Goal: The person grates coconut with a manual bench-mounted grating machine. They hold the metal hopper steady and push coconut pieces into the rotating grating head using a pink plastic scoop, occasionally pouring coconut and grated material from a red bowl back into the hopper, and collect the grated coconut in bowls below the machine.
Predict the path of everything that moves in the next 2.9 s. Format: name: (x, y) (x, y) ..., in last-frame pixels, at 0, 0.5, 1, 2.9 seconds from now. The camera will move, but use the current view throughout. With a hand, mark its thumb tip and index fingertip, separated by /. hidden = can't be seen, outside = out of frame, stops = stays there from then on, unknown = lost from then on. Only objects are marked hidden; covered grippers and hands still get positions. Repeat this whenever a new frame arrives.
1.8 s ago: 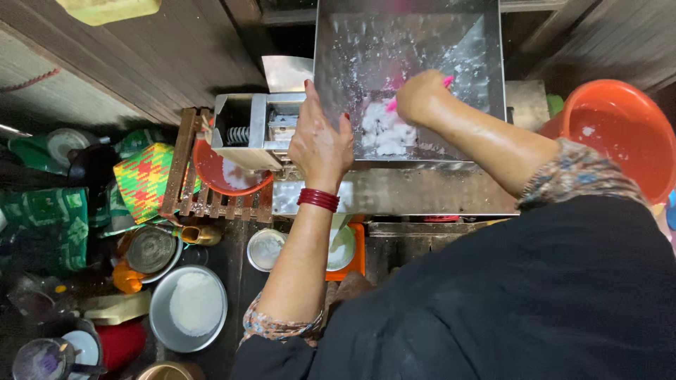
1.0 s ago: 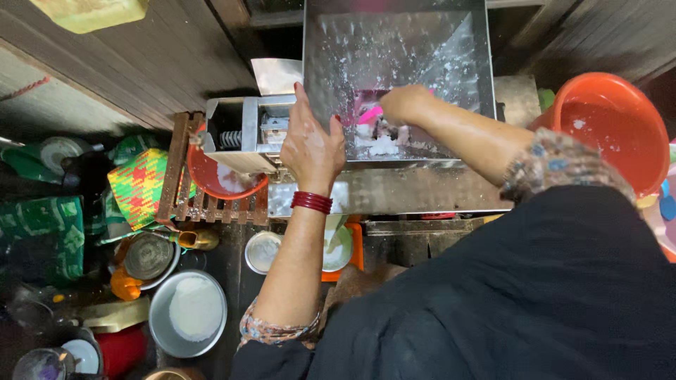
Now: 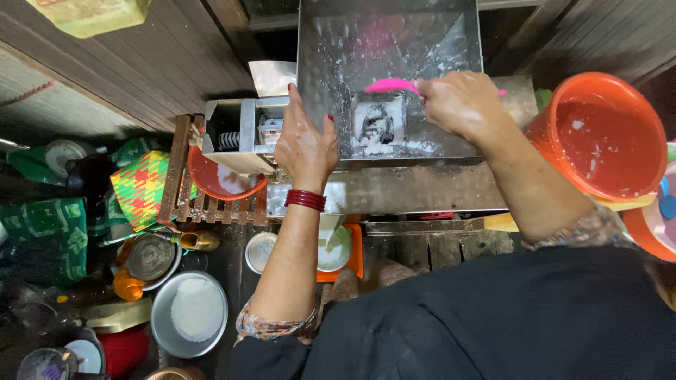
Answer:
left hand: (328, 118)/(286, 82) (330, 116)/(289, 81) (334, 119)/(296, 78) (381, 91)/(365, 100)
right hand: (433, 104)/(426, 97) (426, 99)/(420, 78) (433, 104)/(428, 82) (479, 82)/(477, 79)

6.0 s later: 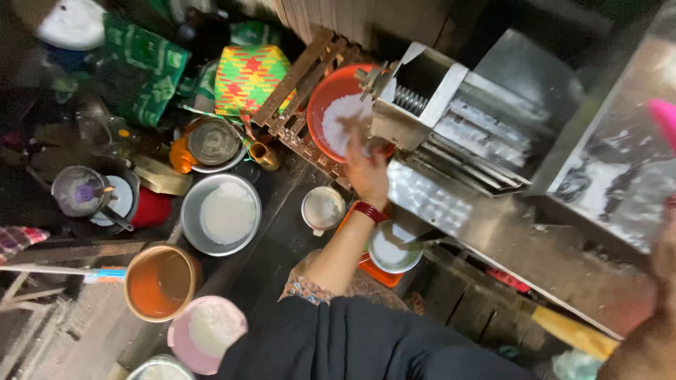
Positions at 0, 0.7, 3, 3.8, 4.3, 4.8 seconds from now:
pink plastic scoop: (668, 125) outside hidden hidden outside outside
left hand: (378, 150)/(352, 128) (634, 154)/(636, 97) unknown
right hand: (649, 196)/(646, 195) outside unknown

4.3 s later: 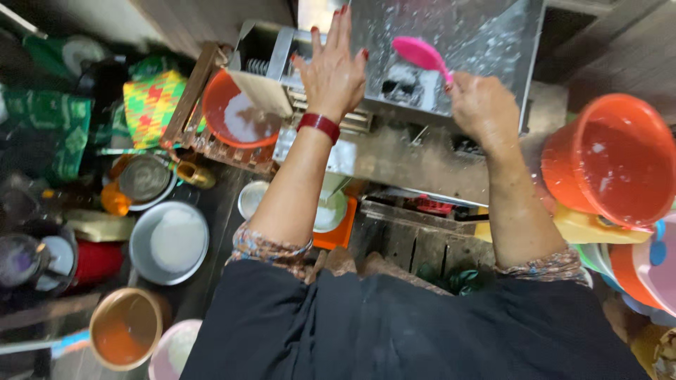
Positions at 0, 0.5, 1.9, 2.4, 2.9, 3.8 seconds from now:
pink plastic scoop: (437, 63) (460, 49) (418, 67) (394, 74) (413, 78) (408, 82)
left hand: (363, 54)/(343, 6) (358, 47)/(336, 19) (349, 61)/(327, 19) (347, 61)/(326, 19) stops
right hand: (450, 84)/(454, 88) (478, 63)/(477, 62) (440, 69)/(444, 71) (415, 63)/(425, 61) (435, 78)/(441, 78) (421, 93)/(426, 94)

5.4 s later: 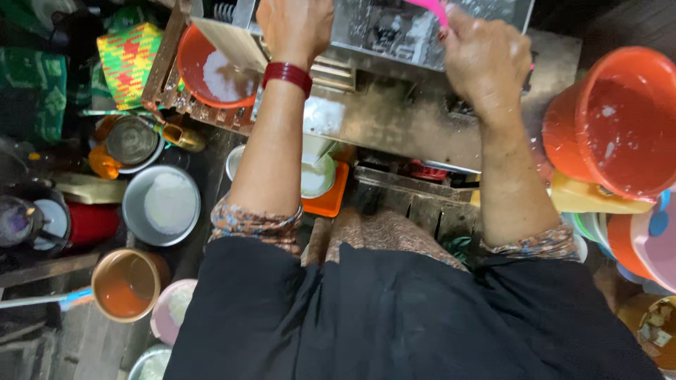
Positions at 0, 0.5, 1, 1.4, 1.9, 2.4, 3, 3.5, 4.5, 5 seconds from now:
pink plastic scoop: (436, 8) (445, 13) (454, 17) (435, 14) (433, 19) (427, 21) (426, 26) (425, 28) (426, 28) (425, 22)

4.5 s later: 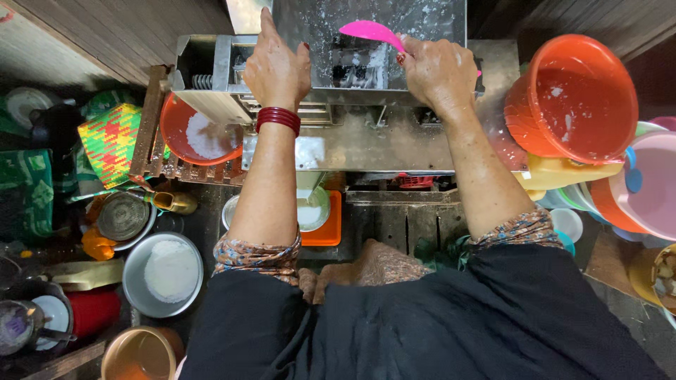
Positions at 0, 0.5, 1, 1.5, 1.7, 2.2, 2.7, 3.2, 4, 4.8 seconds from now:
pink plastic scoop: (392, 39) (390, 35) (389, 35) (384, 34) (385, 37) (381, 45) (379, 42) (401, 42) (366, 64) (352, 34)
left hand: (302, 47)/(258, 6) (302, 46)/(257, 6) (304, 43)/(261, 6) (307, 43)/outside (309, 39)/outside (307, 39)/outside (304, 45)/(264, 1) (305, 46)/outside (305, 43)/(261, 1) (220, 222)/(200, 217)
right hand: (406, 54)/(401, 42) (405, 52)/(401, 43) (403, 54)/(402, 44) (400, 59)/(395, 34) (400, 62)/(395, 34) (400, 65)/(389, 40) (399, 44)/(404, 49) (424, 45)/(433, 46) (390, 61)/(392, 63) (371, 44)/(366, 38)

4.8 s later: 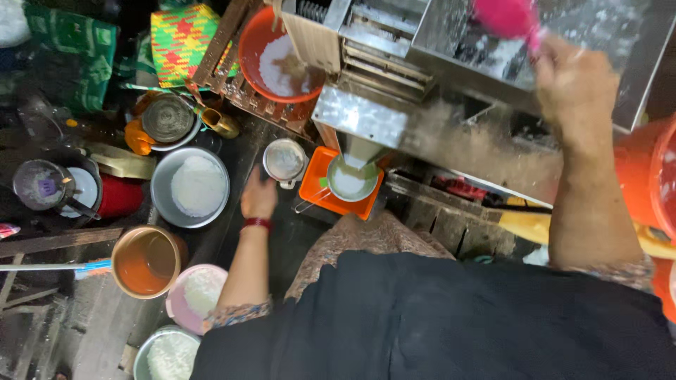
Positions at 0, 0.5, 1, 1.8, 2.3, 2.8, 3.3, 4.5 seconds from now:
pink plastic scoop: (526, 30) (605, 155) (652, 230) (643, 315) (435, 240) (306, 142) (304, 105) (315, 257)
empty red-orange plastic bowl: (650, 179) (650, 179) (653, 169) (613, 221) (366, 207) (255, 173) (196, 69) (273, 74)
red bowl of grated coconut: (281, 57) (281, 57) (281, 57) (281, 57) (281, 57) (281, 57) (277, 45) (282, 199)
left hand: (274, 174)/(255, 161) (249, 233)/(234, 219) (292, 251)/(278, 233) (296, 270)/(285, 252) (265, 204)/(283, 214) (223, 211)/(231, 206) (180, 104)/(165, 95) (262, 86)/(229, 72)
right hand: (546, 51)/(539, 40) (619, 135)/(634, 132) outside/(668, 200) (610, 287)/(623, 285) (409, 254)/(409, 245) (304, 157)/(306, 148) (288, 96)/(285, 91) (279, 254)/(277, 255)

